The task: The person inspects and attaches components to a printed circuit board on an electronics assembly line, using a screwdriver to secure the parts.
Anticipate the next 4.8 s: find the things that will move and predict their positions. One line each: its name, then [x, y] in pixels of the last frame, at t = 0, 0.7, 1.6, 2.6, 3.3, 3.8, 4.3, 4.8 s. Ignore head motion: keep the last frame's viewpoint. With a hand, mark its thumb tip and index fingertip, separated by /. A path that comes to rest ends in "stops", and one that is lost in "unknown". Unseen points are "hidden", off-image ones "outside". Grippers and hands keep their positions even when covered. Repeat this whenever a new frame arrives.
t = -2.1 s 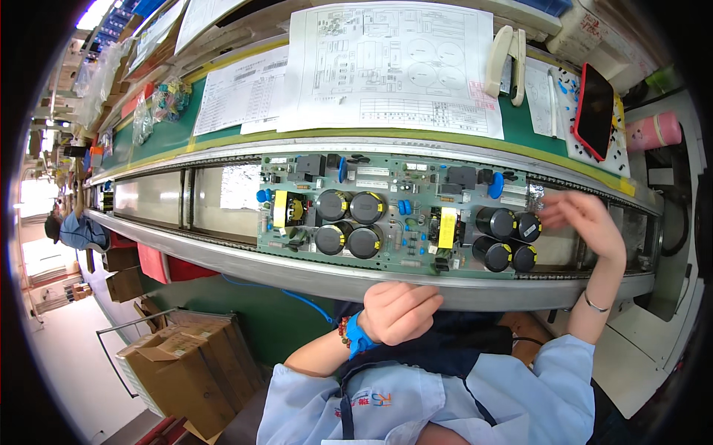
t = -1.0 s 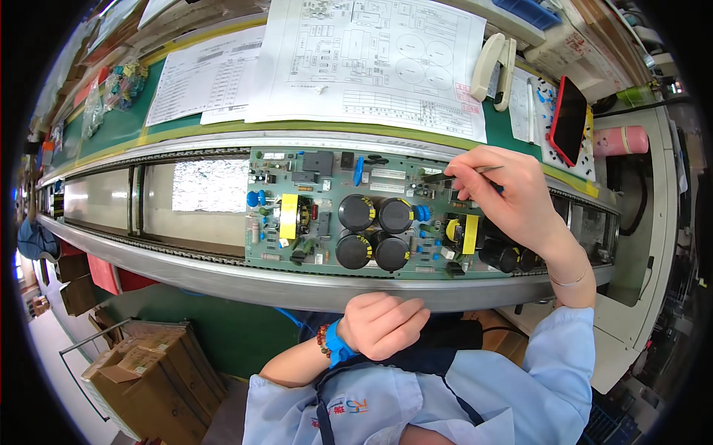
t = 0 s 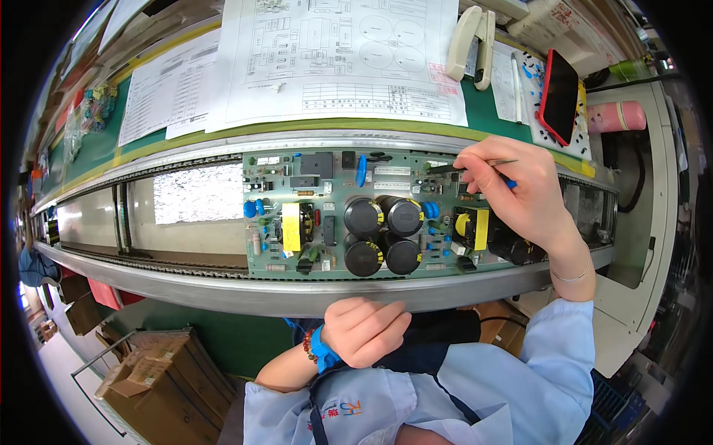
dark metal tweezers: [470, 167] [500, 184] [537, 170] [590, 187] [578, 190] [572, 191] [579, 188] [543, 174]
green circuit board with four black capacitors: [333, 215] [333, 215] [333, 215] [351, 212] [358, 201] [322, 203] [321, 205] [353, 213]
left hand: [394, 319]/[404, 313] [375, 317]/[391, 313] [371, 314]/[386, 307] [414, 274]/[430, 240] [417, 269]/[436, 240] [354, 272]/[363, 241] [336, 268]/[341, 237] [360, 269]/[364, 240]
right hand: [464, 166]/[466, 167] [497, 180]/[496, 183] [535, 164]/[533, 169] [594, 175]/[585, 186] [621, 182]/[614, 190] [555, 196]/[574, 211] [562, 195]/[580, 206] [537, 178]/[543, 168]

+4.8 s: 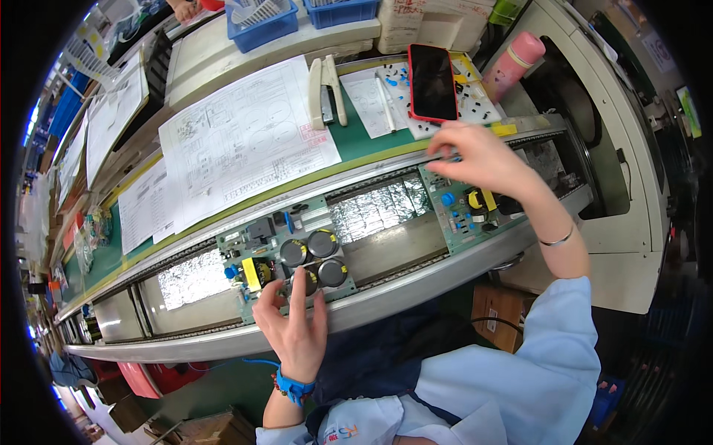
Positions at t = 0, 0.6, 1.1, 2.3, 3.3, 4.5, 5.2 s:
dark metal tweezers: [441, 159] [391, 187] [381, 196] [473, 197] [389, 261] [418, 251] [433, 251]
green circuit board with four black capacitors: [284, 258] [398, 223] stops
left hand: [312, 298]/[299, 275] [300, 315]/[299, 306] [306, 335]/[306, 325] [324, 324]/[325, 307] [339, 320]/[337, 303] [362, 310]/[365, 294] unknown
right hand: [435, 166]/[440, 153] [375, 201]/[380, 192] [365, 220]/[377, 204] [491, 153]/[451, 179] [384, 278]/[389, 267] [417, 267]/[425, 255] [429, 266]/[437, 253]

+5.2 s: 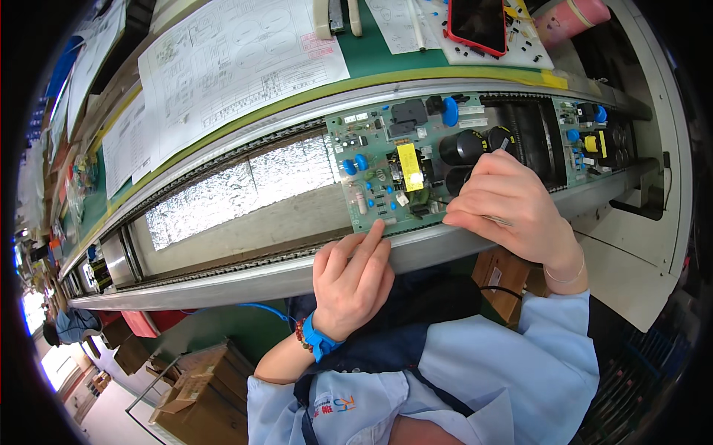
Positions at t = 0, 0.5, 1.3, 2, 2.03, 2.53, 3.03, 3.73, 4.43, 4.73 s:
green circuit board with four black capacitors: [418, 162] [418, 162] [418, 162] [418, 162] [418, 162] [418, 162] [498, 150] [376, 171] [350, 179] [356, 178]
right hand: [450, 227]/[463, 213] [569, 128]/[561, 136] [585, 134]/[582, 130] [609, 131]/[608, 129] [609, 132]/[608, 129] [591, 120]/[582, 118] [553, 132]/[549, 139] [475, 152]/[460, 157] [436, 154]/[421, 160] [435, 152]/[423, 159]

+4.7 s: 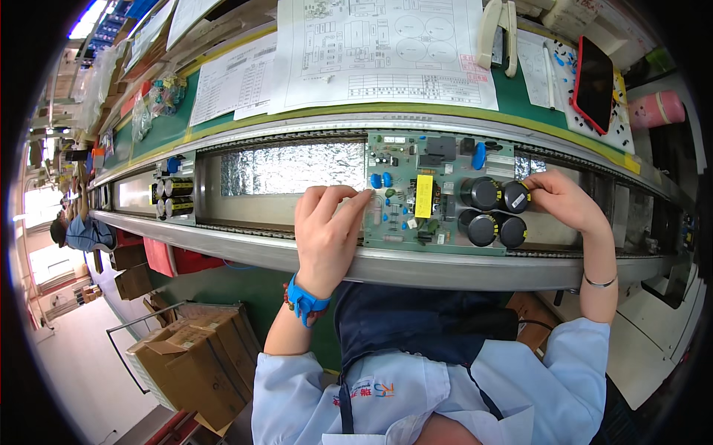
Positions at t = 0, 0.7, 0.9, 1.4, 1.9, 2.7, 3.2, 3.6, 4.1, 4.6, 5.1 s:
dark metal tweezers: hidden hidden hidden [633, 165] [627, 135] [632, 129] [637, 137] [640, 140] [634, 140] [607, 169] [600, 187]
green circuit board with four black capacitors: [440, 194] [471, 201] stops
left hand: [358, 210]/[367, 191] [397, 230]/[414, 212] [388, 220]/[405, 200] [397, 196]/[409, 173] [416, 173]/[430, 150] [455, 179]/[477, 158] [476, 195]/[507, 180] [494, 195]/[518, 174] [518, 182]/[536, 158] [482, 182]/[517, 164] [471, 176]/[503, 161]
right hand: [533, 195]/[519, 198] [584, 144]/[568, 131] [612, 132]/[600, 110] [654, 151]/[640, 157] [653, 150]/[643, 138] [649, 150]/[639, 126] [652, 155]/[643, 131] [654, 158]/[649, 135] [646, 149]/[639, 130] [604, 169]/[600, 160] [598, 190]/[596, 179]

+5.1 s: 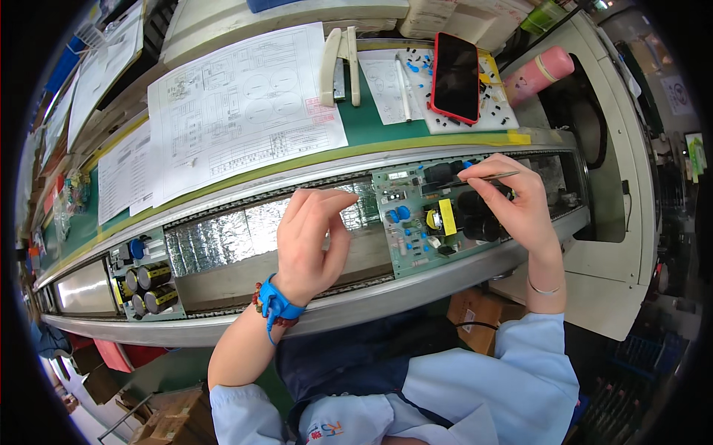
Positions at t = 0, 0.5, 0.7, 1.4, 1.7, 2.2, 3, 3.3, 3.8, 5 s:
dark metal tweezers: [474, 180] [513, 154] [519, 150] [549, 161] [538, 153] [524, 151] [522, 118] [412, 138] [377, 140] [282, 225]
left hand: [331, 220]/[352, 199] [332, 220]/[352, 204] [330, 219]/[349, 204] [330, 217]/[347, 203] [334, 217]/[350, 204] [335, 213]/[351, 202] [281, 305]/[292, 302] [244, 338]/[246, 334] [236, 346]/[233, 343] [242, 352]/[239, 349]
right hand: [473, 184]/[466, 175] [505, 157]/[501, 148] [513, 153]/[510, 145] [548, 157]/[542, 150] [540, 162]/[538, 150] [507, 165]/[522, 157] [504, 125]/[523, 119] [402, 161]/[404, 139] [363, 158]/[375, 153] [261, 249]/[279, 226]

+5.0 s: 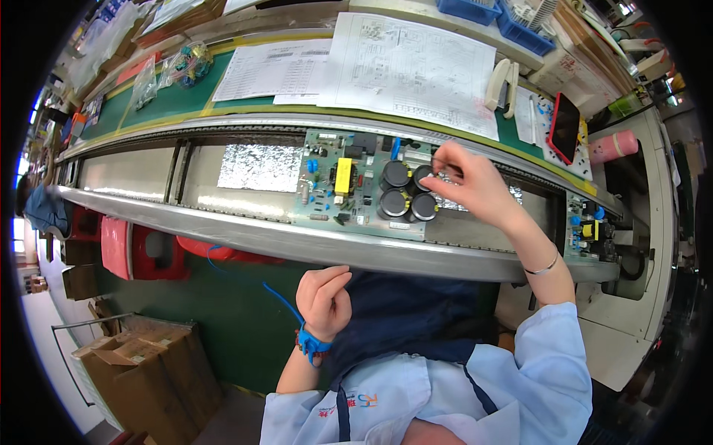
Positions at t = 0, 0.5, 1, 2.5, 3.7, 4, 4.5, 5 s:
dark metal tweezers: [449, 174] [497, 162] [510, 161] hidden hidden hidden hidden hidden
left hand: [339, 280]/[346, 273] [342, 257]/[353, 242] [356, 247]/[363, 223] [380, 250]/[390, 230] [381, 248]/[397, 230] [385, 238]/[401, 218] [405, 236]/[422, 213] [439, 238]/[451, 211]
right hand: [424, 185]/[441, 175] [473, 159]/[476, 159] [489, 158]/[488, 158] [577, 228]/[575, 222] [602, 230]/[600, 227] [607, 233]/[605, 232] [616, 234]/[616, 233] [593, 205]/[586, 198]

